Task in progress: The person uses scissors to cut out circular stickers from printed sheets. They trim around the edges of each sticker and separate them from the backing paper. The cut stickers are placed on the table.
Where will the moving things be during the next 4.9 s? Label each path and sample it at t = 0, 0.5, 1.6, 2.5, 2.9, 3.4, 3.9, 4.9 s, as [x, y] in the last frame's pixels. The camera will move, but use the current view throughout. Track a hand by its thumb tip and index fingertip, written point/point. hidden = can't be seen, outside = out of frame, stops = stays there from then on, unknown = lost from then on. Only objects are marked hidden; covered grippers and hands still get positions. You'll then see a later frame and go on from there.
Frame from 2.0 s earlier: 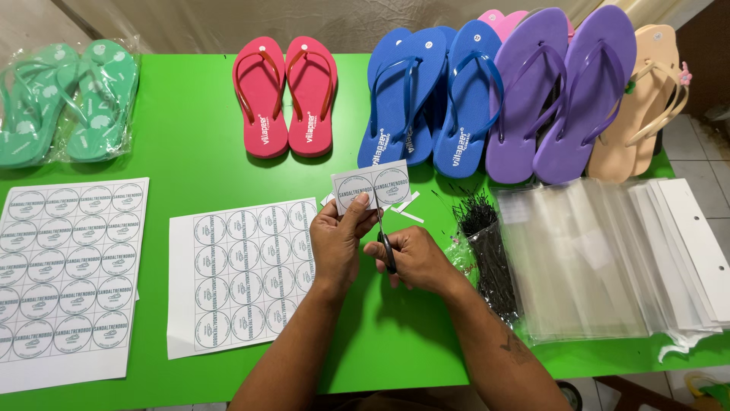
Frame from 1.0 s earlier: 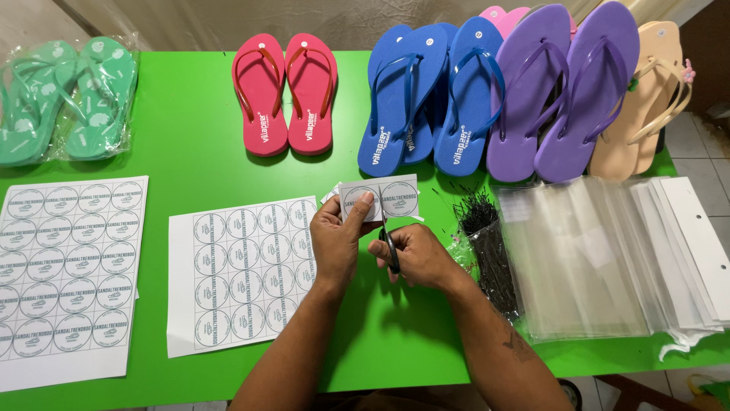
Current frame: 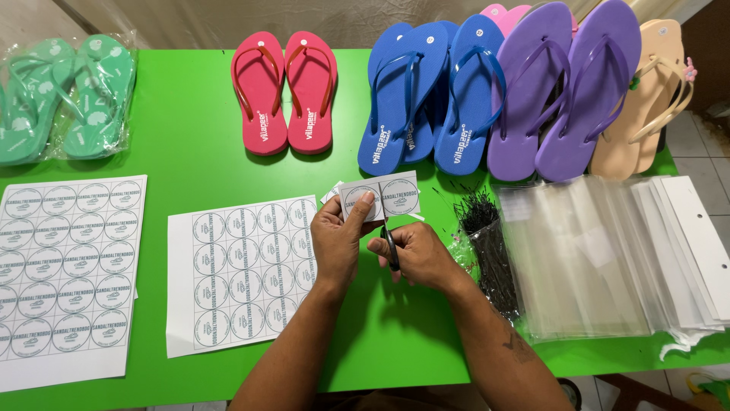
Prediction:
black-handled scissors: [389, 236] [388, 236] [387, 239] [386, 238] [381, 246] [424, 207] [453, 205] [457, 203]
square sticker with round logo: [362, 200] [360, 200] [359, 210] [358, 211] [356, 213] [319, 200] [359, 213] [396, 281]
square sticker with round logo: [399, 194] [399, 194] [398, 202] [397, 203] [390, 206] [351, 185] [396, 215] [400, 188]
left hand: [365, 197]/[368, 196] [365, 196]/[368, 196] [366, 196]/[369, 200] [365, 197]/[369, 199] [365, 199]/[355, 194] [328, 186]/[316, 178] [375, 205]/[366, 198] [404, 222]/[386, 211]
right hand: [371, 243]/[388, 265] [370, 243]/[389, 265] [369, 246]/[386, 265] [367, 246]/[388, 266] [361, 257]/[381, 272] [397, 210]/[399, 225] [415, 204]/[430, 187] [423, 202]/[438, 185]

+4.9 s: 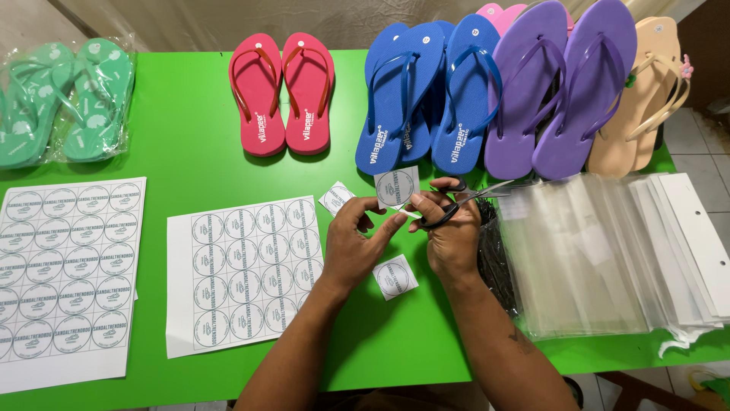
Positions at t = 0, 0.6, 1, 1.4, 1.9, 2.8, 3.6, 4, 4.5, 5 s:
black-handled scissors: [454, 201] [443, 206] [402, 216] [387, 235] stops
square sticker with round logo: [397, 186] [386, 188] [362, 178] [361, 178] [368, 183] [371, 184] [368, 183] stops
left hand: [401, 220]/[383, 210] [383, 203]/[383, 207] [361, 194]/[362, 199] [360, 194]/[364, 196] [368, 197]/[366, 206] [370, 199]/[368, 207] [367, 198]/[366, 206] stops
right hand: [420, 200]/[435, 183] [406, 207]/[422, 188] [394, 221]/[378, 235] [378, 242]/[372, 258] [378, 243]/[379, 265] [379, 238]/[380, 264] [375, 239]/[381, 264] stops

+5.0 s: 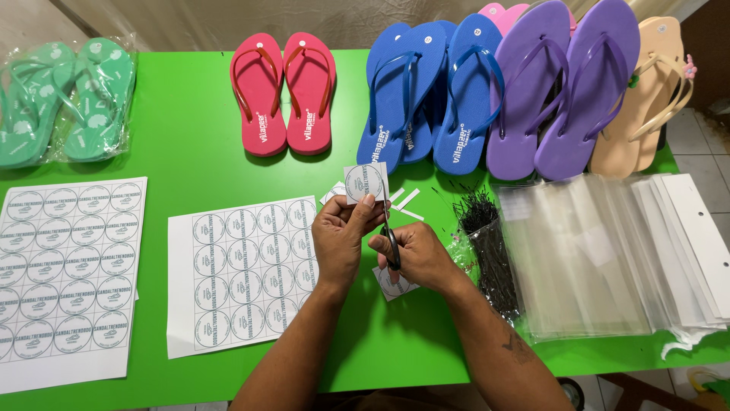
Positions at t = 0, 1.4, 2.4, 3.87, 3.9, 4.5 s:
square sticker with round logo: [366, 183] [364, 198] [364, 198] [358, 203] [358, 203] [361, 209]

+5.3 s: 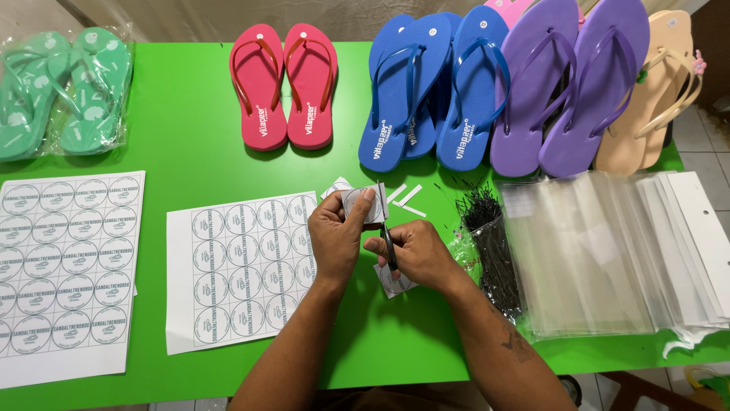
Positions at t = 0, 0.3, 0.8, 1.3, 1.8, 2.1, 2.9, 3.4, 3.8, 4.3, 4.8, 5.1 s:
black-handled scissors: [388, 236] [387, 235] [399, 222] [425, 206] [451, 197] [452, 197] [446, 200] [436, 203] [431, 204] [446, 200] stops
square sticker with round logo: [396, 277] [396, 277] [396, 277] [396, 277] [396, 277] [396, 277] [396, 277] [396, 277] [396, 277] [396, 277] [392, 267] [386, 252]
square sticker with round logo: [364, 204] [363, 204] [363, 205] [362, 203] [397, 206] [399, 206] [319, 173] [336, 187] [334, 195] stops
left hand: [366, 193]/[369, 203] [366, 192]/[369, 202] [367, 194]/[372, 198] [366, 194]/[371, 197] [385, 205]/[390, 208] [387, 206]/[392, 208] [316, 175]/[316, 180] [337, 186]/[322, 197] [334, 191]/[316, 198] [383, 234]/[358, 215] [396, 289]/[385, 255] [388, 270]/[373, 239]
right hand: [367, 243]/[385, 264] [367, 242]/[385, 263] [379, 220]/[392, 253] [393, 211]/[393, 217] [420, 195]/[417, 198] [421, 194]/[420, 196] [411, 195]/[410, 197] [402, 199]/[402, 204] [394, 203]/[395, 207] [417, 192]/[414, 182] stops

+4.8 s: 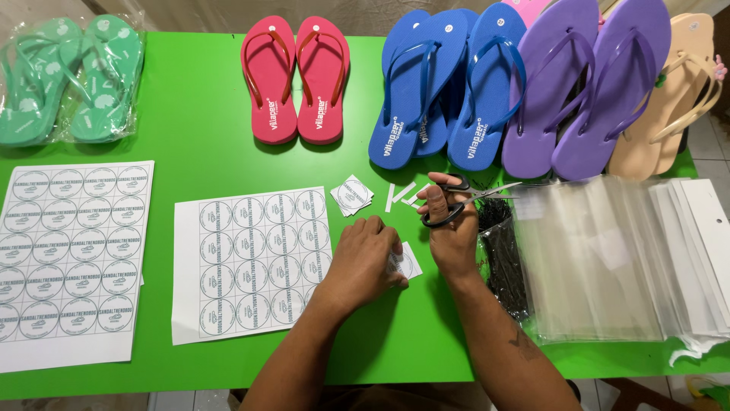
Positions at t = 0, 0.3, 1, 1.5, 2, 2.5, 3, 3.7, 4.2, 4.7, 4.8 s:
black-handled scissors: [460, 200] [458, 201] [437, 202] [449, 200] [449, 201] [395, 225] stops
square sticker with round logo: [401, 264] [396, 249] [393, 202] [402, 193] [397, 188] [366, 177] [374, 181] stops
left hand: [404, 286]/[395, 251] [396, 267]/[382, 235] [397, 213]/[380, 184] [396, 199]/[385, 185] [395, 195]/[395, 201] [362, 181]/[361, 194] [370, 184]/[371, 194] stops
right hand: [432, 190]/[429, 178] [433, 189]/[430, 178] [410, 203]/[427, 186] [422, 197]/[439, 184] [420, 197]/[439, 180] [391, 233]/[378, 247] [387, 237]/[381, 252] [386, 235]/[387, 258] stops

